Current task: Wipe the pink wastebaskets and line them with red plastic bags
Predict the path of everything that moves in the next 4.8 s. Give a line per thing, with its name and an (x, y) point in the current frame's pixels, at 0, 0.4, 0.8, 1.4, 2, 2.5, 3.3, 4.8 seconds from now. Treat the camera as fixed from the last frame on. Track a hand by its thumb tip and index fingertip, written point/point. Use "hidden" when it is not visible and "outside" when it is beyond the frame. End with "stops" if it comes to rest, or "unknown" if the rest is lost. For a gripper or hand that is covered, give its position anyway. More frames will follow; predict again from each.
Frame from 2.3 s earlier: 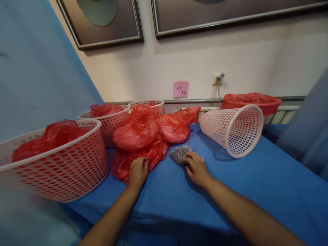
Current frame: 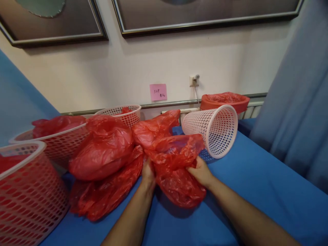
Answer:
red plastic bag: (177, 169) (179, 167) (179, 168) (180, 177) (172, 165) (177, 169) (181, 183) (174, 157)
left hand: (149, 153)/(155, 154) (163, 162)/(157, 151) (145, 154)/(149, 157) (160, 161)/(162, 160) (134, 162)/(123, 156) (170, 172)/(173, 161) (172, 170)/(174, 165) (149, 154)/(149, 155)
right hand: (184, 164)/(184, 154) (192, 165)/(190, 150) (197, 163)/(193, 148) (196, 172)/(188, 174) (197, 160)/(192, 162) (187, 167)/(188, 153) (195, 166)/(187, 161) (202, 158)/(210, 144)

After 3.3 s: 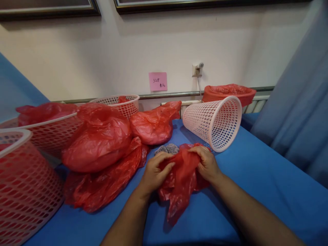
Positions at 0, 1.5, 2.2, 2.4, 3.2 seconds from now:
red plastic bag: (182, 176) (175, 150) (175, 138) (174, 136) (180, 148)
left hand: (173, 163)/(174, 158) (147, 147)/(148, 147) (157, 163)/(139, 148) (172, 162)/(177, 154) (167, 165)/(171, 161)
right hand: (196, 159)/(188, 153) (204, 151)/(213, 136) (191, 156)/(190, 153) (191, 156)/(188, 154) (193, 162)/(187, 152)

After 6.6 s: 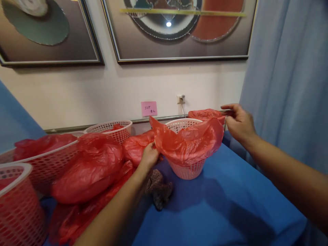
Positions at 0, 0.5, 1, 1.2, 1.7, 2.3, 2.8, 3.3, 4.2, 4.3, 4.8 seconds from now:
pink mesh wastebasket: (186, 154) (186, 154) (187, 152) (191, 149) (189, 147) stops
red plastic bag: (188, 140) (186, 131) (188, 135) (191, 143) (188, 129) (182, 130) (185, 129) (188, 127) (190, 130) stops
right hand: (226, 115)/(220, 107) (207, 136)/(205, 138) (206, 133)/(207, 117) (207, 125)/(203, 122) (207, 117)/(207, 118) (203, 119)/(206, 119) (209, 125)/(202, 117) (206, 127)/(202, 127) (212, 142)/(210, 141) (213, 141)/(211, 140) (203, 142)/(201, 139)

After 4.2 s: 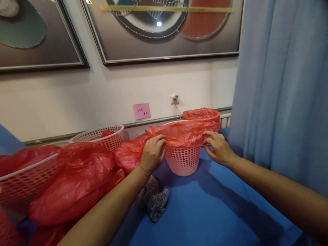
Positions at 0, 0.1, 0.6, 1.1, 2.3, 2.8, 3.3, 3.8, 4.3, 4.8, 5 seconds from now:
pink mesh wastebasket: (183, 152) (183, 152) (183, 152) (180, 155) (189, 160) (187, 160) (185, 160) (186, 161) (185, 161) (184, 159) (181, 160)
red plastic bag: (183, 133) (183, 134) (182, 134) (179, 135) (185, 137) (183, 140) (182, 141) (184, 140) stops
left hand: (163, 146)/(166, 144) (160, 148)/(164, 146) (154, 135)/(153, 137) (151, 143)/(153, 147) (151, 154)/(153, 156) (143, 154)/(141, 152) (152, 147)/(147, 148) (164, 158)/(163, 148) (162, 158)/(161, 145) (161, 153)/(163, 148) (172, 158)/(175, 153)
right hand: (207, 145)/(205, 144) (208, 143)/(206, 143) (197, 146)/(194, 143) (193, 147)/(187, 146) (210, 144)/(206, 140) (208, 146)/(204, 140) (208, 145)/(205, 140) (208, 145)/(205, 139) (195, 162)/(192, 162) (187, 169)/(179, 158) (188, 157)/(182, 153)

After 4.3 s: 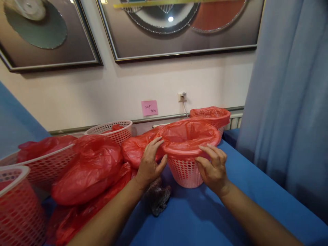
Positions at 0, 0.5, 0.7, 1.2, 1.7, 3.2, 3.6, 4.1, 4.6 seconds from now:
pink mesh wastebasket: (188, 159) (187, 157) (184, 158) (183, 161) (180, 163) (181, 162) (180, 162) (181, 165) (179, 170)
red plastic bag: (189, 137) (190, 137) (189, 139) (188, 139) (180, 139) (179, 141) (179, 142) (181, 146) (181, 148)
left hand: (165, 155)/(165, 142) (164, 149)/(167, 145) (175, 156)/(178, 150) (167, 141)/(164, 133) (154, 138)/(150, 134) (163, 157)/(161, 159) (156, 160)/(158, 161) (159, 161)/(159, 164) (156, 153)/(152, 149)
right hand: (198, 161)/(195, 162) (189, 168)/(181, 157) (191, 156)/(185, 151) (190, 163)/(179, 154) (192, 157)/(184, 156) (187, 159)/(185, 154) (184, 160)/(184, 155) (206, 153)/(202, 154) (204, 158)/(194, 155)

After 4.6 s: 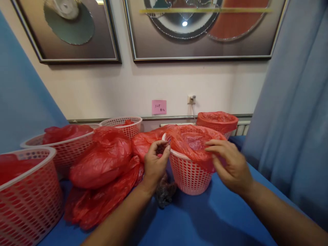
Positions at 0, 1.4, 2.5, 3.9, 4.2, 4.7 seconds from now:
pink mesh wastebasket: (191, 165) (188, 163) (185, 163) (187, 163) stops
red plastic bag: (195, 144) (190, 145) stops
left hand: (171, 147)/(167, 143) (170, 166)/(165, 153) (162, 150)/(164, 151) (163, 149)/(162, 150) (165, 157)/(162, 153) (168, 156)/(173, 157)
right hand: (216, 155)/(208, 152) (203, 165)/(201, 151) (194, 167)/(186, 157) (199, 163)/(195, 156) (199, 163)/(196, 157) (205, 160)/(204, 150)

